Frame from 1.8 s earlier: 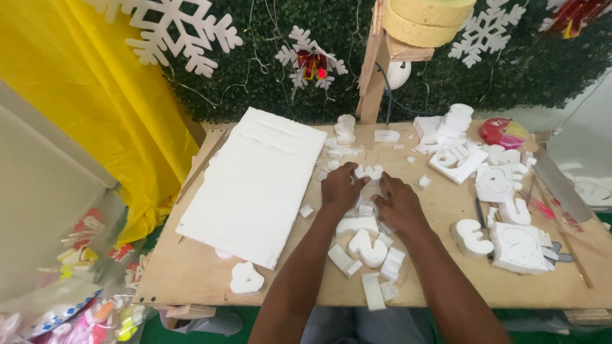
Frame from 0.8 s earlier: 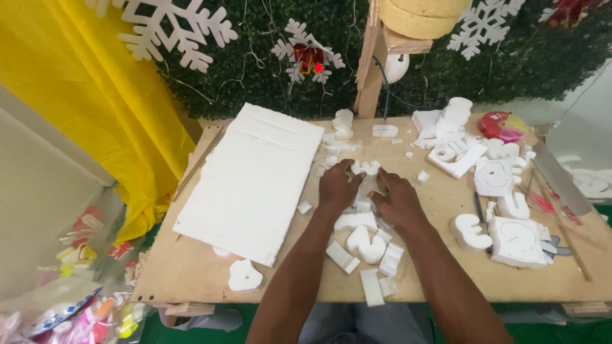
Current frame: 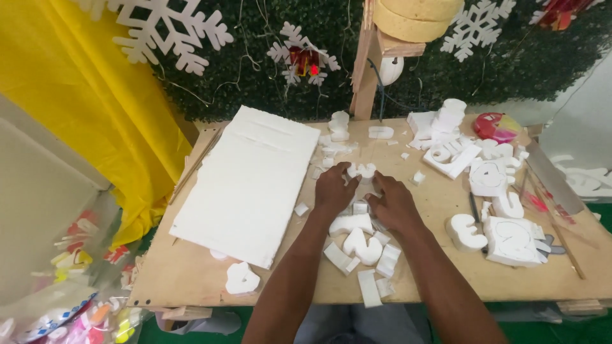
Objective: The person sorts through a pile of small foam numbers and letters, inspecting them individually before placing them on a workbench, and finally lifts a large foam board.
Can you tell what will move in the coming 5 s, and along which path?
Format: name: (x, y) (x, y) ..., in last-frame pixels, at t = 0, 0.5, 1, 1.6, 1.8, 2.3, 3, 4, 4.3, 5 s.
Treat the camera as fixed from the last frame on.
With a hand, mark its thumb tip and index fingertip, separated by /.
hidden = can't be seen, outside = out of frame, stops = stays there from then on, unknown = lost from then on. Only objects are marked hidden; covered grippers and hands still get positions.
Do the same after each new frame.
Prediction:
left hand: (357, 178)/(348, 166) (357, 180)/(349, 166) (357, 180)/(350, 167) (356, 184)/(350, 170) (356, 186)/(349, 173) (356, 187)/(350, 174) (359, 187)/(353, 159) (358, 180)/(361, 172) (358, 180)/(360, 173) (360, 184)/(363, 180)
right hand: (370, 197)/(377, 173) (369, 195)/(378, 174) (370, 196)/(378, 176) (371, 199)/(379, 179) (370, 200)/(379, 180) (372, 201)/(380, 181) (386, 187)/(386, 175) (366, 195)/(369, 178) (366, 194)/(371, 178) (361, 197)/(365, 182)

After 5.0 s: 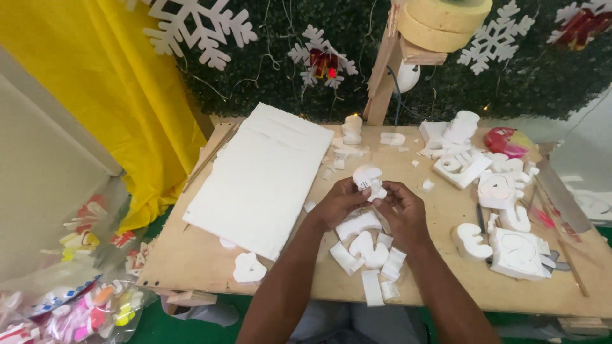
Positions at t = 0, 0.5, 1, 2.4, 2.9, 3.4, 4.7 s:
small white foam number 3: (369, 183) (370, 181) (365, 173) (379, 183) (390, 177) (380, 182) (378, 183)
left hand: (375, 190)/(377, 186) (381, 196)/(374, 188) (365, 182)/(359, 185) (371, 188)/(364, 185) (365, 181)/(367, 180) (362, 178)/(364, 172) (370, 194)/(364, 171)
right hand: (374, 202)/(379, 188) (382, 194)/(383, 188) (397, 192)/(397, 192) (387, 200)/(384, 192) (395, 194)/(397, 192) (388, 197)/(387, 193) (390, 198)/(397, 179)

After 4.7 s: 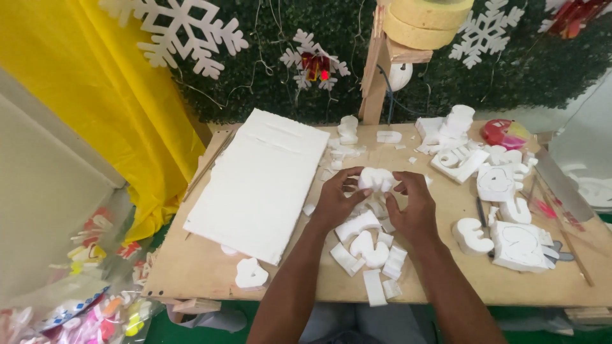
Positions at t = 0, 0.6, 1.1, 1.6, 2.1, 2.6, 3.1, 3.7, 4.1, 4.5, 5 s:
small white foam number 3: (377, 180) (379, 181) (380, 181) (377, 186) (374, 189) (371, 185) (381, 191) (430, 203) (437, 202) (442, 202) (442, 202)
left hand: (369, 192)/(362, 169) (368, 195)/(367, 165) (367, 197)/(368, 170) (367, 189)/(360, 172) (363, 194)/(360, 171) (357, 189)/(359, 172) (362, 188)/(360, 180) (306, 186)/(301, 173) (233, 207)/(205, 188) (231, 219)/(187, 207) (225, 213)/(185, 211)
right hand: (390, 194)/(396, 175) (394, 192)/(396, 175) (396, 192)/(398, 178) (392, 195)/(390, 182) (390, 196)/(388, 187) (393, 189)/(392, 174) (394, 186)/(391, 179) (443, 185)/(441, 182) (442, 195)/(444, 184) (406, 234)/(406, 214) (378, 235)/(387, 213)

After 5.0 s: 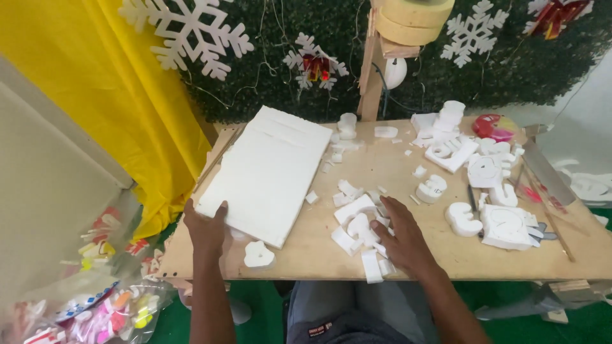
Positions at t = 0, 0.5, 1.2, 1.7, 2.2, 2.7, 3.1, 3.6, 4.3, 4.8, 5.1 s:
large white foam board: (266, 174) (277, 164) (327, 191) (322, 214) (374, 179) (371, 172) (384, 163) (397, 142) (417, 120) (425, 120) (430, 116)
white foam number 2: (361, 230) (349, 228) hidden hidden (327, 228) (327, 228) (327, 228) (329, 227) (303, 218) stops
arched white foam offcut: (355, 208) (341, 208) hidden hidden (312, 210) (312, 210) (312, 210) (312, 210) (301, 198) stops
long white foam block: (372, 267) (366, 269) (358, 268) (358, 268) (358, 268) (358, 268) (359, 260) hidden hidden hidden hidden
white foam offcut block: (345, 241) (339, 242) hidden hidden (315, 242) (315, 242) (315, 242) (319, 243) (296, 237) stops
ridged white foam offcut: (382, 247) hidden hidden hidden (355, 239) (355, 239) hidden hidden hidden hidden hidden
left hand: (229, 203)/(193, 202) (212, 189)/(191, 189) (232, 184)/(221, 175) (224, 200)/(223, 192) (234, 184)/(247, 172) (265, 195)/(263, 191) (369, 258)/(366, 245) (384, 279)/(380, 260) (377, 247)/(379, 236) (368, 230)/(352, 213) (369, 214)/(347, 184)
right hand: (373, 220)/(381, 201) (360, 220)/(361, 205) (406, 202)/(417, 178) (418, 224)/(451, 178) (468, 204)/(481, 192) (470, 205)/(485, 186) (478, 207)/(499, 185) (483, 210)/(509, 185) (481, 211)/(502, 185) (474, 218)/(501, 190) (458, 228)/(487, 196)

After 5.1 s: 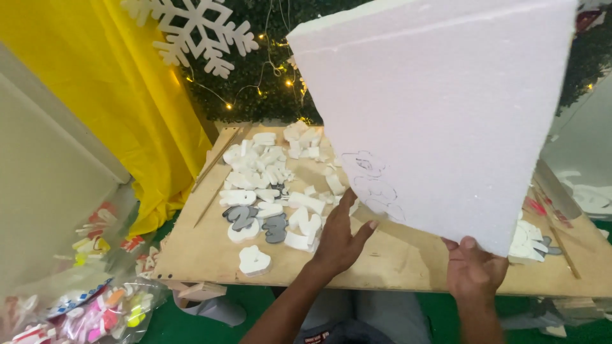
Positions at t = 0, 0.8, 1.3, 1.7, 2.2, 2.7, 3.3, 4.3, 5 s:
large white foam board: (440, 124) (461, 236) (453, 199) (457, 191) (457, 199) (457, 199) (458, 200) (459, 196) (461, 194)
left hand: (374, 222)/(352, 189) (335, 209)/(342, 193) (341, 175)/(330, 167) (378, 221)/(347, 188) (380, 232)/(350, 193) (382, 227)/(348, 192) (382, 223)/(350, 192) (384, 220)/(349, 189) (384, 219)/(350, 186)
right hand: (466, 240)/(496, 209) (585, 285)/(566, 235) (533, 238)/(560, 221) (535, 235)/(571, 231) (528, 237)/(573, 242) (531, 235)/(577, 243) (532, 237)/(579, 244) (534, 236)/(585, 242) (536, 234)/(588, 241)

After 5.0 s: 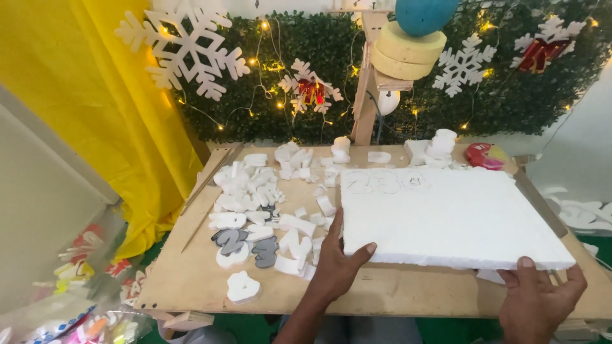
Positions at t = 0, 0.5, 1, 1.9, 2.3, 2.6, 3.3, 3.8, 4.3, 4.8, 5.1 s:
left hand: (373, 243)/(339, 209) (375, 243)/(339, 206) (374, 246)/(337, 209) (380, 263)/(348, 215) (379, 260)/(347, 214) (378, 258)/(346, 214) stops
right hand: (523, 256)/(573, 263) (526, 256)/(566, 259) (518, 259)/(555, 262) (504, 260)/(555, 246) (498, 261)/(562, 261) (495, 258)/(562, 258) (496, 256)/(557, 259) stops

